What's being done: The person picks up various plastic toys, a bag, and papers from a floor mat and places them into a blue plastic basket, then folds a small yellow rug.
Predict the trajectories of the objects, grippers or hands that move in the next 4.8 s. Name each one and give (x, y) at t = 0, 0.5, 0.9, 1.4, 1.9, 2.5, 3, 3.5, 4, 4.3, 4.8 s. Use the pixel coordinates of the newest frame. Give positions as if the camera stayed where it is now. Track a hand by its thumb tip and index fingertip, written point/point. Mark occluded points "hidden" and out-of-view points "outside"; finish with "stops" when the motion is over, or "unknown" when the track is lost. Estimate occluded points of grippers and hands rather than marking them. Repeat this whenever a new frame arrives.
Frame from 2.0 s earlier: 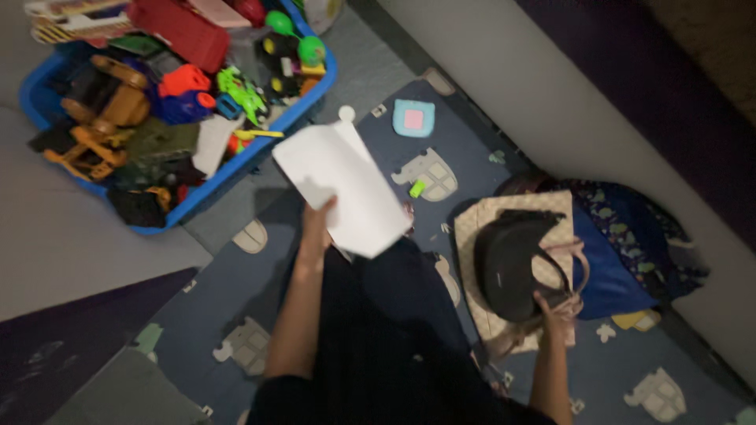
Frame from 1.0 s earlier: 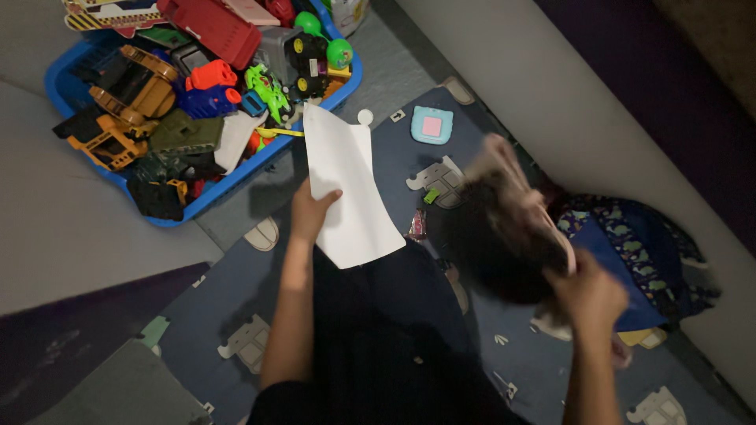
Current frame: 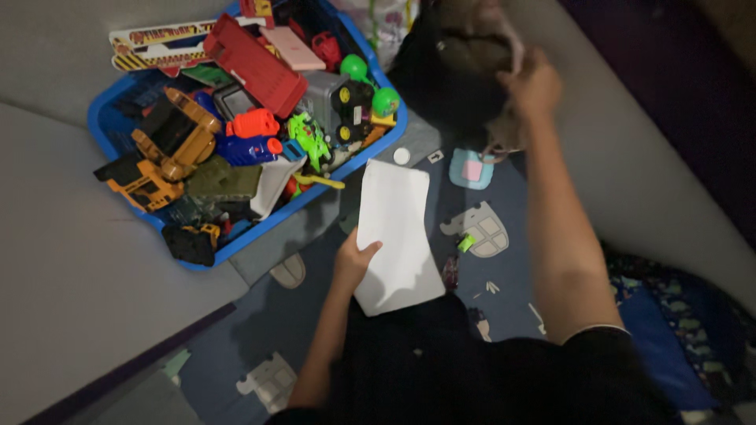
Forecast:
white paper sheets: (396, 238) (403, 235) (389, 247) (400, 268) (396, 266) (395, 254) (354, 237) (375, 225) (386, 231) (401, 256) (377, 261)
black and beige handbags: (461, 73) (465, 96) (544, 199) stops
blue patterned backpack: (673, 336) (673, 336) (673, 336) (573, 336) (531, 297) (534, 330) (466, 166) (452, 177) (461, 202) (468, 227) (468, 227)
dark brown hat: (577, 304) (577, 304) (577, 304) (518, 272) (526, 281) stops
light blue and pink square toy: (471, 170) (471, 170) (471, 170) (471, 170) (471, 170) (471, 170) (471, 170) (471, 170) (480, 194) (497, 187) (460, 281)
left hand: (380, 241)/(369, 221) (382, 249)/(371, 228) (375, 259)/(364, 235) (392, 272)/(384, 245) (388, 272)/(380, 244) (383, 250)/(384, 222) (320, 261)/(326, 244) (345, 257)/(351, 242) (355, 264)/(357, 250) (377, 286)/(372, 269) (374, 289)/(378, 275)
right hand: (505, 76)/(530, 56) (500, 113)/(545, 94) (699, 383)/outside (528, 402)/(530, 371) (581, 264)/(607, 268) (580, 267)/(592, 268) (512, 111)/(556, 107) (479, 130)/(506, 107) (493, 149)/(496, 147) (488, 187)/(514, 193) (471, 276)/(489, 268)

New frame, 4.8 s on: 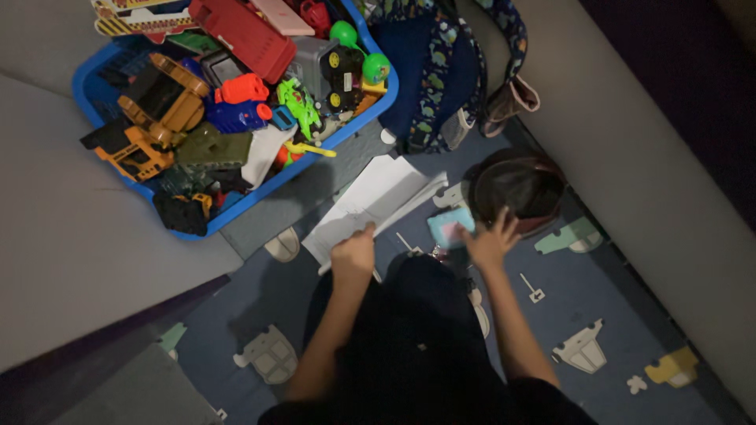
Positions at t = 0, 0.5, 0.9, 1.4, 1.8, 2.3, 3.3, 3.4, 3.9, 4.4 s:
white paper sheets: (370, 209) (354, 152) (364, 160) (354, 139) (294, 98) (237, 59) (218, 32) (220, 31) (234, 61) (271, 86)
dark brown hat: (517, 192) (499, 180) outside (354, 89) stops
light blue and pink square toy: (451, 227) (453, 228) (453, 228) (453, 227) (463, 228) (503, 175) stops
white bottle cap: (387, 137) (387, 137) (387, 137) (387, 137) (387, 137) (387, 137) (387, 137) (387, 137) (401, 169) (445, 190)
shiny pink wrapper: (439, 253) (439, 253) (439, 253) (439, 253) (439, 253) (439, 253) hidden hidden hidden (425, 229)
left hand: (368, 235)/(371, 223) (326, 210)/(320, 190) (328, 195)/(330, 176) (322, 188)/(318, 181) (294, 188)/(284, 180) (262, 157)/(250, 150) (244, 127)/(228, 121) (243, 125)/(230, 123) (272, 124)/(253, 131) (327, 115)/(296, 100)
right hand: (461, 228)/(479, 220) (509, 207)/(523, 188) (447, 2)/outside (443, 235)/(491, 226) (454, 239)/(480, 237) (501, 186)/(533, 190) (391, 144)/(386, 137) (386, 135)/(385, 132) (420, 192)/(426, 190) (430, 223)/(435, 226)

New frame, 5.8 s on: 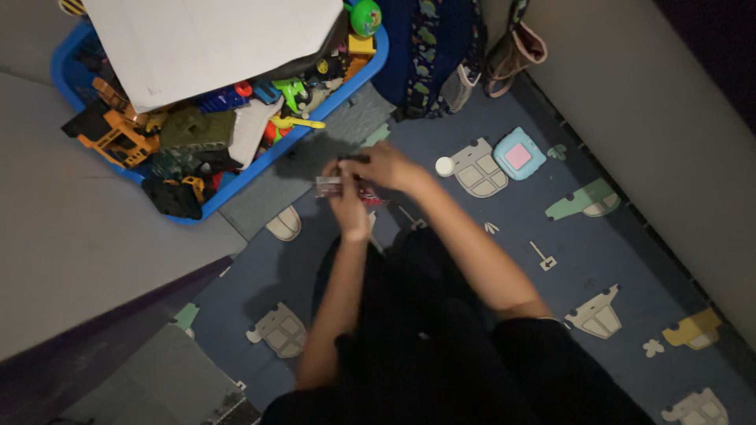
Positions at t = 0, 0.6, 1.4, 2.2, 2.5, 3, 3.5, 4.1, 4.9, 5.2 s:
white bottle cap: (444, 166) (444, 166) (480, 139) hidden hidden hidden hidden hidden hidden hidden
shiny pink wrapper: (348, 189) (388, 192) (401, 195) (454, 207) (424, 184) (397, 199) (353, 253) (343, 304) (327, 338) (323, 345)
left hand: (344, 170)/(340, 158) (394, 187)/(400, 184) (406, 192)/(409, 185) (462, 204)/(462, 194) (423, 181)/(431, 168) (395, 194)/(398, 184) (352, 253)/(355, 243) (341, 305)/(343, 295) (324, 338)/(326, 321) (318, 342)/(325, 324)
right hand: (351, 165)/(361, 161) (335, 51)/(369, 26) (477, 153)/(486, 135) (506, 147)/(535, 114) (448, 179)/(432, 176) (403, 230)/(403, 215) (406, 315)/(405, 306) (422, 328)/(423, 320) (401, 316)/(402, 306) (431, 323)/(432, 315)

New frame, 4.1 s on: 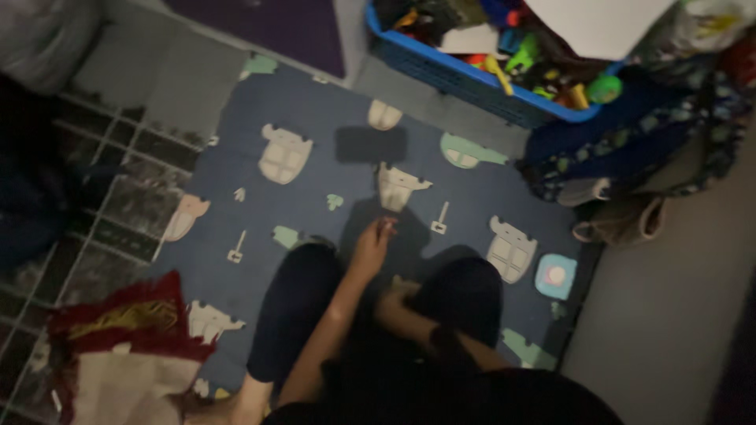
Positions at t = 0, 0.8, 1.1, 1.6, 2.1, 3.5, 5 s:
shiny pink wrapper: (387, 227) (352, 224) (366, 226) (372, 264) (381, 231) (594, 25) hidden
red and beige small rug: (128, 354) (128, 354) (128, 354) (128, 354) (128, 354) (350, 182) (622, 246)
yellow fringed small rug: hidden hidden outside outside hidden (310, 151) (563, 221)
left hand: (388, 225)/(392, 222) (353, 221)/(363, 216) (372, 221)/(380, 219) (374, 260)/(376, 252) (342, 226)/(357, 220) (392, 199)/(392, 187) (463, 184)/(467, 165)
right hand: (366, 304)/(370, 301) (372, 281)/(379, 277) (375, 311)/(380, 308) (475, 127)/(468, 129) (383, 224)/(375, 216) (566, 87)/(606, 79) (679, 286)/(690, 297)

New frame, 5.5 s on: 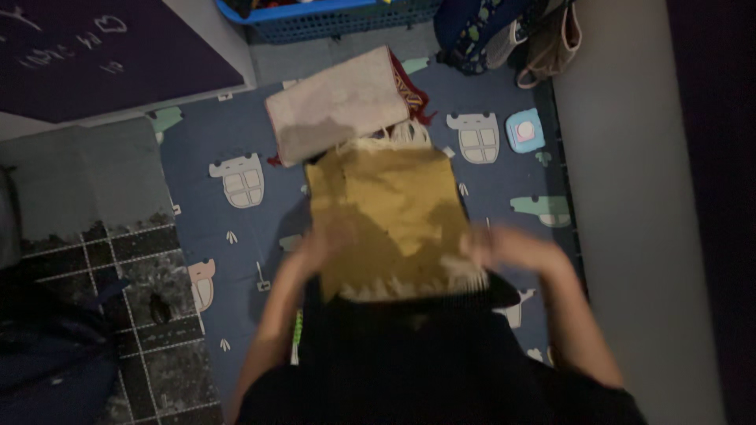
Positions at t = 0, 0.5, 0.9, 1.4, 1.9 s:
yellow fringed small rug: (390, 222) (389, 181) (399, 109) (400, 220) (403, 214)
left hand: (348, 232)/(348, 231) (311, 187)/(309, 180) (277, 141)/(277, 144) (324, 261)/(317, 252) (349, 219)/(346, 211)
right hand: (471, 248)/(475, 262) (473, 157)/(468, 161) (537, 117)/(547, 122) (488, 241)/(489, 248) (464, 219)/(473, 217)

